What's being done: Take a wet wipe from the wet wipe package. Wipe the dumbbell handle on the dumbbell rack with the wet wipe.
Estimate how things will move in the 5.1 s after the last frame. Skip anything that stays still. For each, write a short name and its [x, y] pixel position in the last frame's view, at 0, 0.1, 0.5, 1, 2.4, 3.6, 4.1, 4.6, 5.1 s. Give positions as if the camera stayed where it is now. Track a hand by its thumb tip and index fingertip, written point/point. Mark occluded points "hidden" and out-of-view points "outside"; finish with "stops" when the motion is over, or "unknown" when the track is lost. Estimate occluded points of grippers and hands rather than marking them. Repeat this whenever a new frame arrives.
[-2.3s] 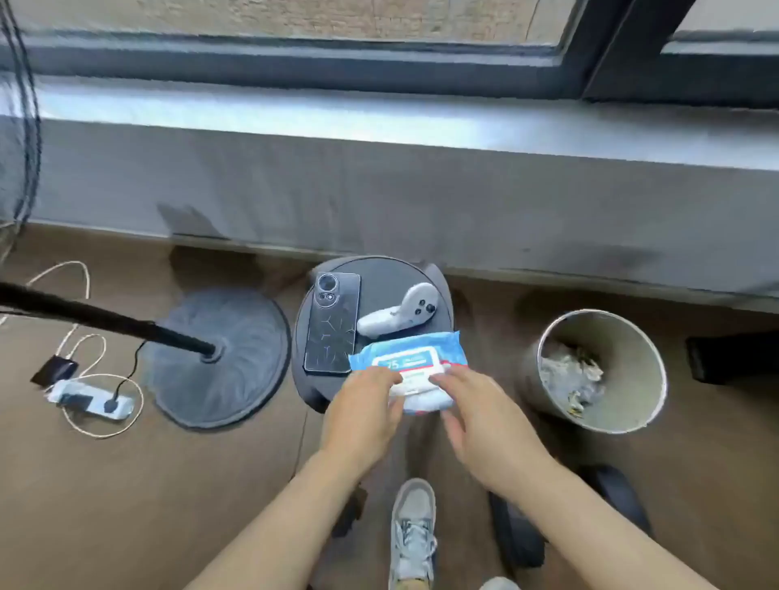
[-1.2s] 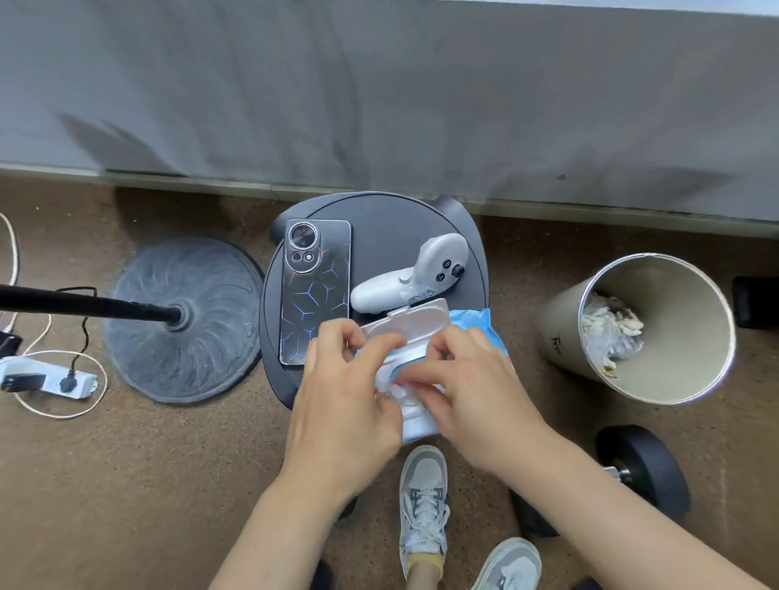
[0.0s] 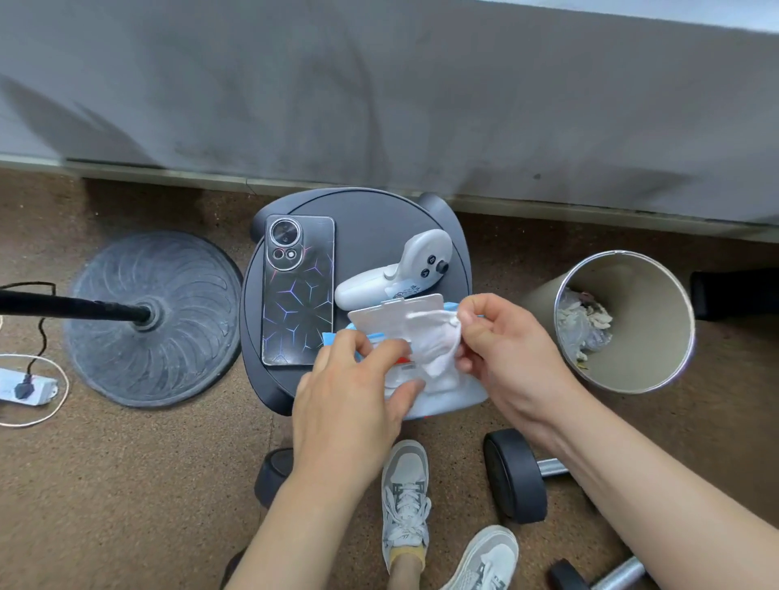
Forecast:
blue and white wet wipe package: [408, 362] [411, 366] [424, 363] [435, 358] hidden hidden hidden hidden hidden
white wet wipe: [436, 342] [448, 333] [547, 364] [576, 383] hidden hidden hidden hidden hidden
left hand: [420, 386]/[405, 354] [419, 379]/[400, 358] [416, 369]/[407, 351] [430, 366]/[426, 346] unknown
right hand: [453, 319]/[456, 325] [468, 306]/[471, 309] [565, 314]/[534, 332] [566, 375]/[575, 360] unknown

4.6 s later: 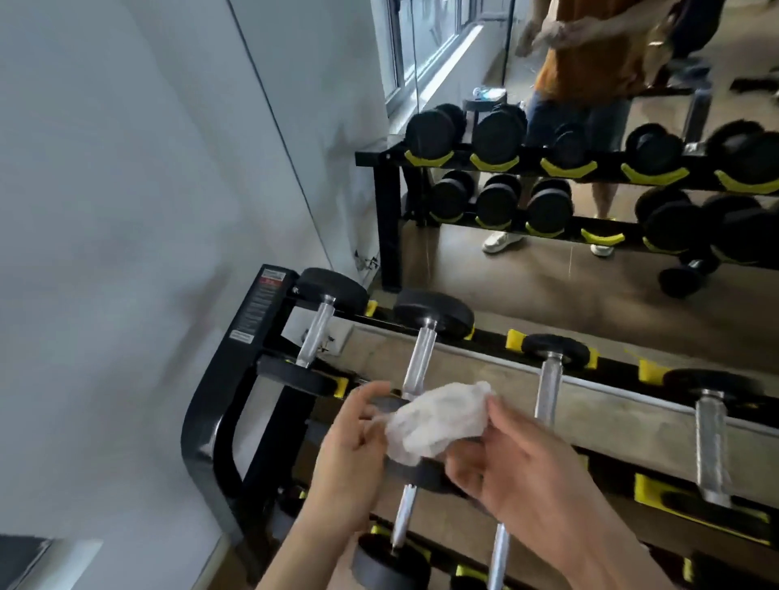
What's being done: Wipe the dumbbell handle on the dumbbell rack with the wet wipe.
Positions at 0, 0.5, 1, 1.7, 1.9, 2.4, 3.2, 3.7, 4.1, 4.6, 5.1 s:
white wet wipe: [436, 418] [364, 361] [336, 362] [291, 351] [307, 324] [313, 315] [325, 313] [327, 305] [324, 312] [304, 321] [305, 328]
left hand: [384, 424]/[396, 388] [354, 358]/[363, 364] [293, 366]/[294, 356] [281, 353]/[284, 357] [282, 351]/[284, 357] [311, 319]/[312, 323] [300, 299]/[311, 292] [314, 319]/[315, 318] [307, 335]/[313, 333] [300, 352]/[304, 361] [301, 354]/[302, 360]
right hand: [480, 398]/[443, 401] [381, 330]/[384, 324] [341, 344]/[329, 331] [302, 354]/[295, 360] [323, 338]/[304, 329] [321, 330]/[321, 317] [348, 324]/[348, 318] [322, 302]/[324, 307] [314, 297]/[329, 310] [317, 333]/[309, 326] [302, 348]/[295, 353]

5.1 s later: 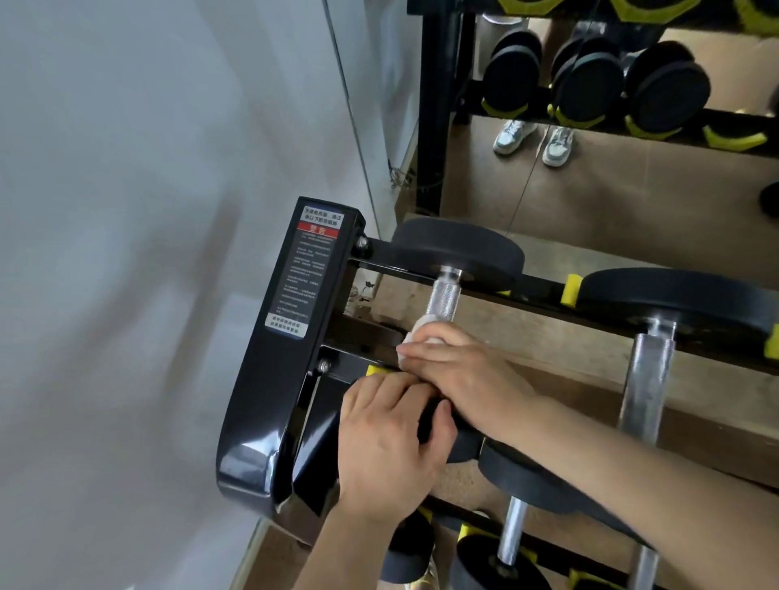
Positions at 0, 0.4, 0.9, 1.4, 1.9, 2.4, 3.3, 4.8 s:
white wet wipe: [420, 331] [409, 349] [437, 287] [434, 302] [460, 340] [446, 295] [438, 356] [427, 331]
left hand: [440, 398]/[433, 399] [440, 399]/[433, 398] [440, 309]/[442, 284] [427, 309]/[426, 291] [439, 330]/[448, 326] [453, 291]/[445, 301] [406, 363]/[429, 372] [424, 402]/[405, 370]
right hand: [426, 374]/[402, 371] [438, 371]/[411, 387] [449, 318]/[448, 295] [460, 316]/[449, 297] [478, 328]/[478, 299] [459, 295]/[459, 280] [427, 365]/[430, 379] [435, 332]/[428, 322]

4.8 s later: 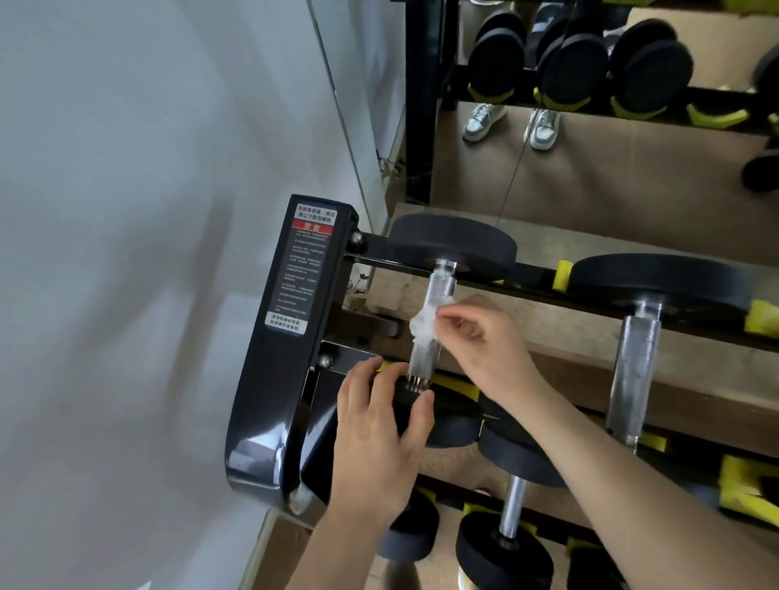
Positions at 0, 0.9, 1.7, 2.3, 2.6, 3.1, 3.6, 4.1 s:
white wet wipe: [425, 322] [444, 300] [450, 308] [414, 328] [427, 334] [445, 299] [451, 282] [446, 308]
left hand: [426, 391]/[406, 361] [396, 451]/[411, 390] [414, 436]/[436, 384] [409, 376]/[408, 337] [409, 329]/[420, 302] [420, 281]/[430, 270] [437, 285]/[445, 287] [435, 322]/[446, 323]
right hand: [433, 323]/[426, 314] [442, 296]/[443, 281] [455, 301]/[448, 287] [415, 317]/[424, 326] [419, 333]/[409, 311] [465, 296]/[470, 285] [455, 295]/[455, 278] [454, 322]/[447, 302]

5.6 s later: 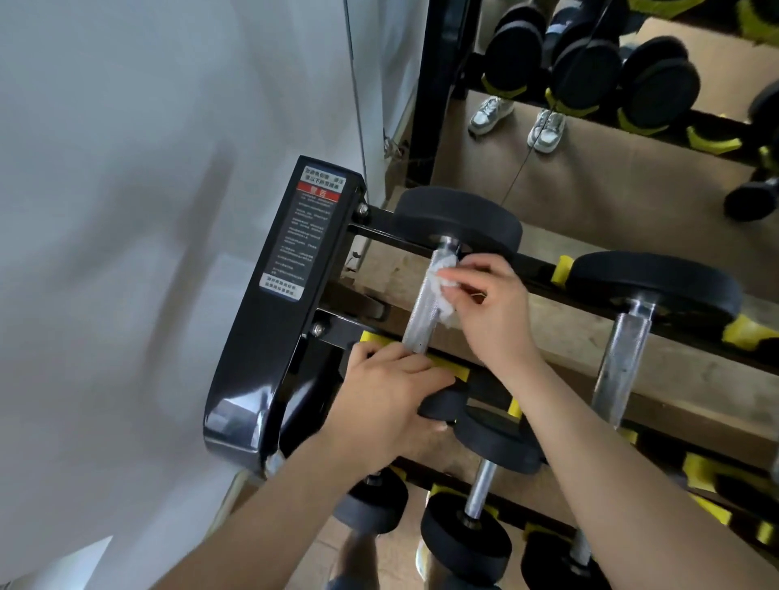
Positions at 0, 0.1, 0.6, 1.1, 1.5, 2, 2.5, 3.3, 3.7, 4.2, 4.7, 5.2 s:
white wet wipe: [443, 290] [432, 295] [420, 328] [438, 298] [436, 274] [423, 325] [430, 306] [413, 336] [436, 274] [442, 265] [474, 261] [435, 355]
left hand: [451, 433]/[455, 388] [441, 435]/[448, 381] [429, 403]/[419, 376] [456, 418]/[441, 395] [428, 413]/[427, 386] [413, 415]/[428, 365] [430, 325]/[436, 302] [402, 341]/[405, 347] [437, 262]/[446, 283] [440, 258]/[438, 250] [460, 256]/[465, 256] [437, 361]/[432, 351]
right hand: [448, 285]/[442, 267] [435, 298]/[429, 283] [419, 343]/[410, 328] [451, 290]/[448, 288] [445, 267]/[438, 259] [428, 340]/[429, 341] [434, 303]/[433, 287] [415, 337]/[415, 315] [436, 283]/[432, 301] [489, 320]/[480, 321] [480, 281]/[473, 260] [447, 336]/[442, 326]

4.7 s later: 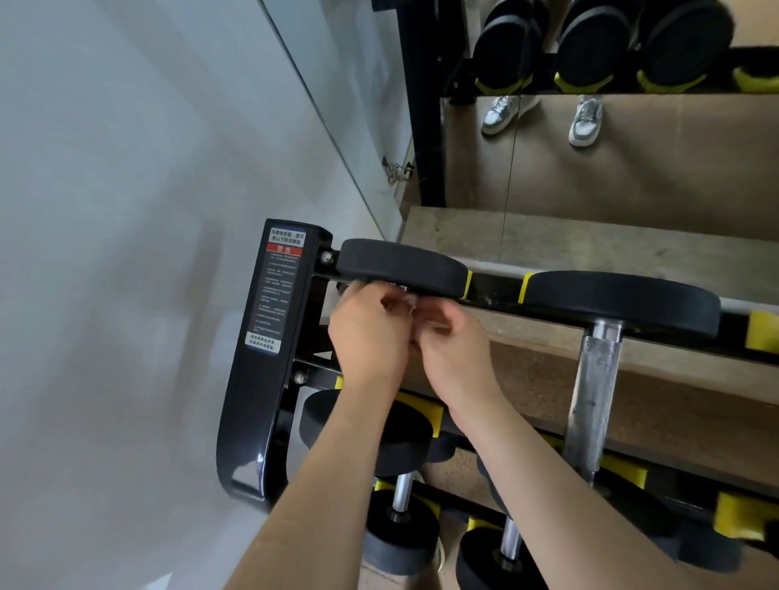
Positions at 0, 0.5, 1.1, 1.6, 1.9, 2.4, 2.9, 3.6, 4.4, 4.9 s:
white wet wipe: [411, 300] [382, 402] [422, 402] outside hidden hidden outside [665, 510] [592, 371] [561, 404]
left hand: [398, 297]/[404, 295] [387, 408]/[378, 399] [417, 398]/[408, 406] outside unknown
right hand: [417, 321]/[406, 301] [393, 381]/[385, 373] [426, 441]/[415, 372] outside unknown

